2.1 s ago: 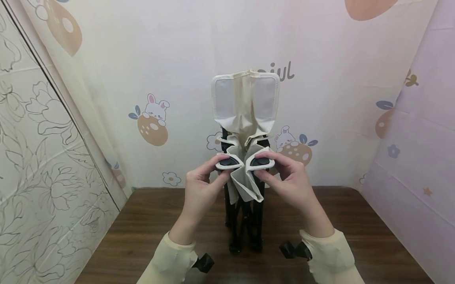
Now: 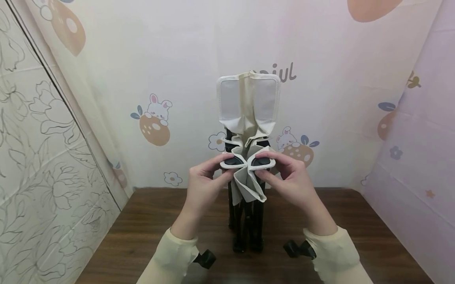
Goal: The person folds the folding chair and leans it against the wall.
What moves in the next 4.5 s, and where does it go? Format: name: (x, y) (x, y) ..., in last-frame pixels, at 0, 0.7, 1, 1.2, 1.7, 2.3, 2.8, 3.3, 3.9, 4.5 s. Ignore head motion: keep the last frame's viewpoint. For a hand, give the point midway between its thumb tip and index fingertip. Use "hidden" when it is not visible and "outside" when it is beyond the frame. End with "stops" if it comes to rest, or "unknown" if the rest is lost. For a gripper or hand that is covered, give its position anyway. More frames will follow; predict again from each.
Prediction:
left hand: (241, 164) (239, 164) (238, 163) (235, 163) (218, 176) (225, 206) (231, 220) (237, 236) (240, 243) (241, 249)
right hand: (265, 167) (269, 167) (269, 167) (270, 167) (288, 175) (279, 212) (272, 229) (269, 241) (269, 245) (269, 248)

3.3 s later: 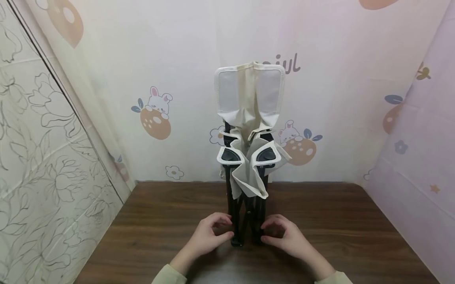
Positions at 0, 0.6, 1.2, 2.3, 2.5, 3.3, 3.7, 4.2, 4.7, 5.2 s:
left hand: (238, 230) (241, 237) (242, 243) (243, 245) (243, 245) (243, 246) (242, 245) (242, 244) (242, 240) (242, 237)
right hand: (270, 235) (270, 239) (270, 242) (269, 244) (269, 244) (269, 244) (269, 244) (268, 243) (268, 240) (268, 237)

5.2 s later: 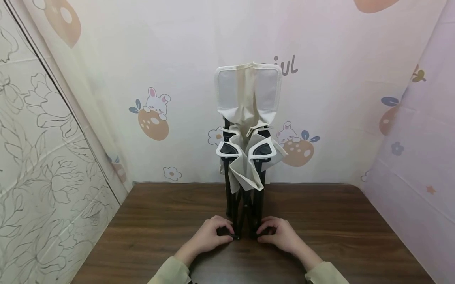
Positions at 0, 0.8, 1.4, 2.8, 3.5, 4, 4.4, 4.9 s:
beige folding chair with black legs: (247, 148) (247, 146) (246, 144) (246, 140) stops
left hand: (240, 238) (241, 231) (240, 228) (241, 222) (241, 220) (241, 218) stops
right hand: (266, 238) (265, 231) (265, 229) (265, 222) (265, 221) (264, 219) stops

